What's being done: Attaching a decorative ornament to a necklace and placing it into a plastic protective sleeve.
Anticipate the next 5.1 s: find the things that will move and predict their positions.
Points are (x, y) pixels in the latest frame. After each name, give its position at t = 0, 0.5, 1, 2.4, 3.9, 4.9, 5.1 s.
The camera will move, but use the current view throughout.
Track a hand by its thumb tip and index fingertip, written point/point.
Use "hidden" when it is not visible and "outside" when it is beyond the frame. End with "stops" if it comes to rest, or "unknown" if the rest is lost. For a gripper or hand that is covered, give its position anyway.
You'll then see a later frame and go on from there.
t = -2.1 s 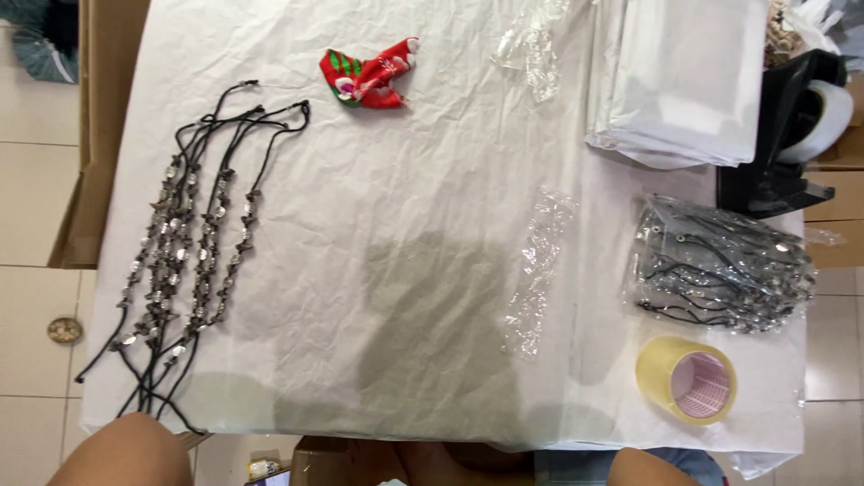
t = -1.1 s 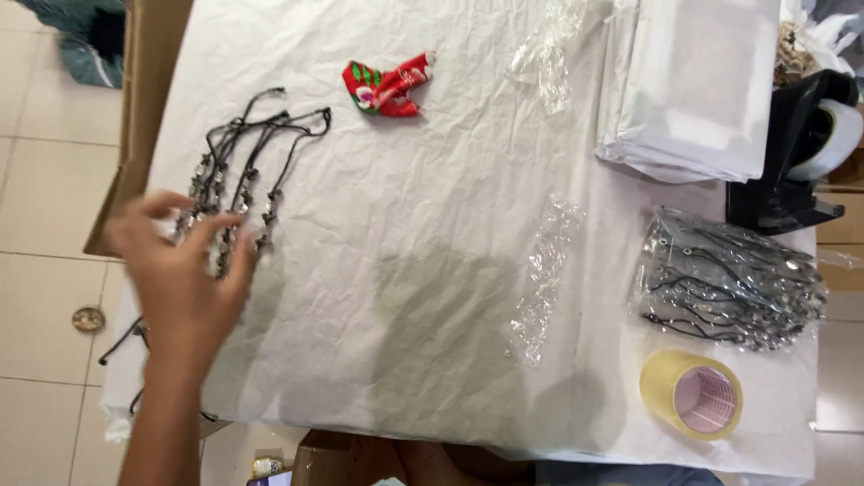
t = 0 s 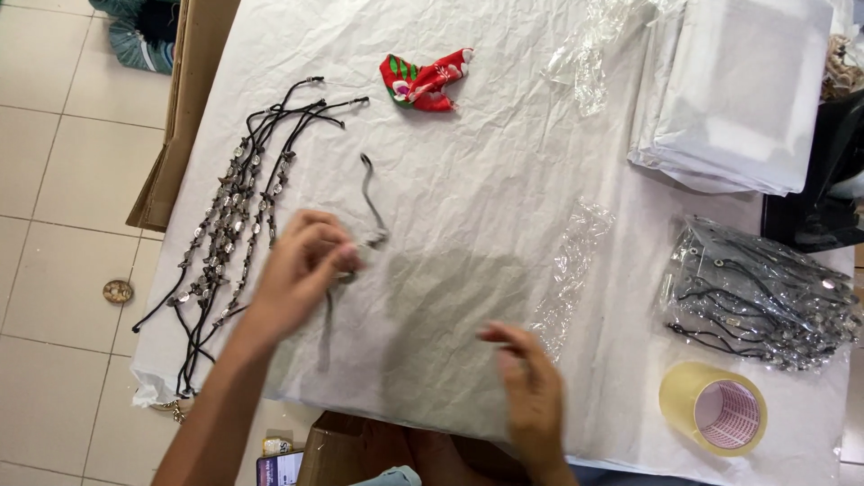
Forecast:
black cord necklace with silver beads: (348, 274) (430, 321) (455, 332) (453, 305) (460, 306) stops
left hand: (352, 250)/(353, 255) (427, 327)/(433, 307) (292, 271)/(282, 287) (408, 226)/(431, 218) (466, 231)/(473, 225) (464, 237)/(467, 231) (462, 239)/(468, 234)
right hand: (507, 354)/(490, 329) (501, 285)/(480, 277) (540, 303)/(531, 305) (512, 229)/(495, 237) (476, 236)/(470, 242) (476, 233)/(476, 230) (475, 232)/(470, 228)

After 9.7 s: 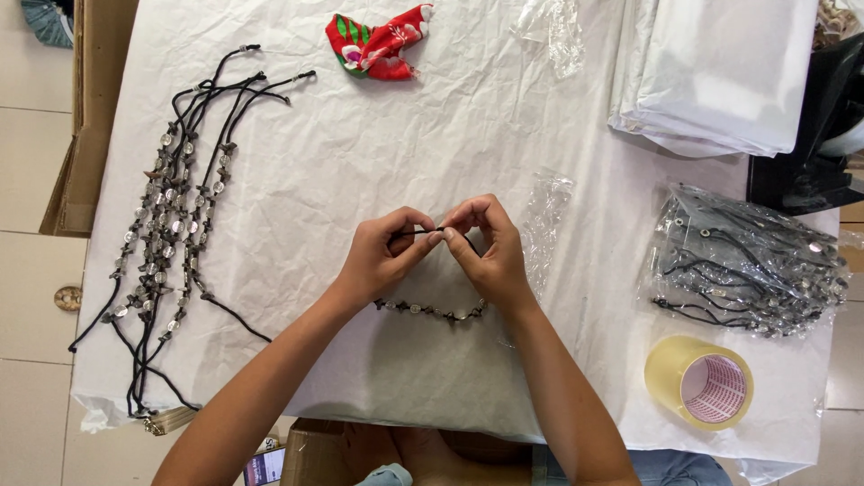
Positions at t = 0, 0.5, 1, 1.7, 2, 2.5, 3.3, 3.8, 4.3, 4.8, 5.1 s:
left hand: (437, 241)/(435, 234) (435, 238)/(437, 235) (436, 236)/(438, 231) (432, 230)/(432, 217) (432, 226)/(433, 215) (428, 224)/(433, 225) (423, 224)/(429, 235) stops
right hand: (444, 227)/(455, 219) (447, 229)/(454, 226) (448, 229)/(468, 227) (447, 228)/(468, 226) (443, 228)/(458, 220) (434, 230)/(445, 217) (429, 230)/(432, 223) stops

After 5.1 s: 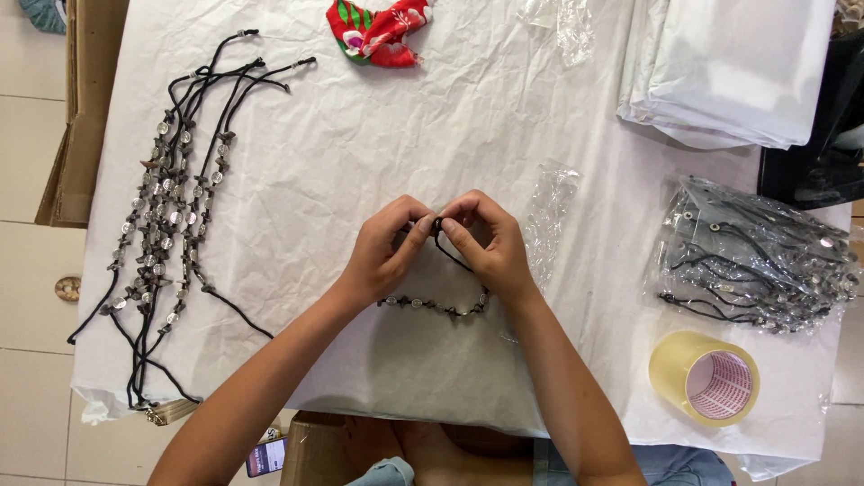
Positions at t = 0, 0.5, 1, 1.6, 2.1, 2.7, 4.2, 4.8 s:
black cord necklace with silver beads: (429, 305) (429, 304) (429, 304) (429, 303) (430, 303) (420, 287) (456, 252) (448, 239)
left hand: (427, 218)/(437, 232) (433, 225)/(438, 227) (430, 226)/(434, 234) (429, 215)/(430, 232) (443, 240)/(443, 225) (423, 252)/(425, 248) (412, 286)/(415, 268) (432, 293)/(453, 258)
right hand: (439, 222)/(437, 218) (435, 223)/(436, 221) (435, 225)/(435, 224) (433, 222)/(431, 217) (436, 220)/(443, 214) (491, 195)/(497, 192) (574, 164)/(585, 167) (457, 220)/(447, 178)

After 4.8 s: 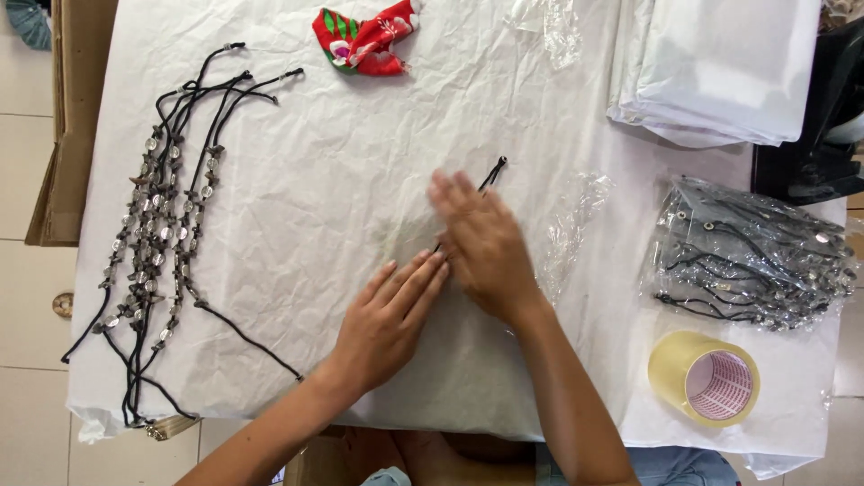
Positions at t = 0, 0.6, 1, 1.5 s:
black cord necklace with silver beads: (437, 248) (439, 267) stops
clear plastic sleeve: (564, 243) (564, 243) (564, 243) (539, 233)
left hand: (424, 302)/(444, 266) (451, 350)/(461, 296) (420, 337)/(409, 272) (382, 261)/(398, 232)
right hand: (446, 229)/(435, 187) (452, 235)/(447, 176) (529, 302)/(588, 254) (531, 290)/(523, 255)

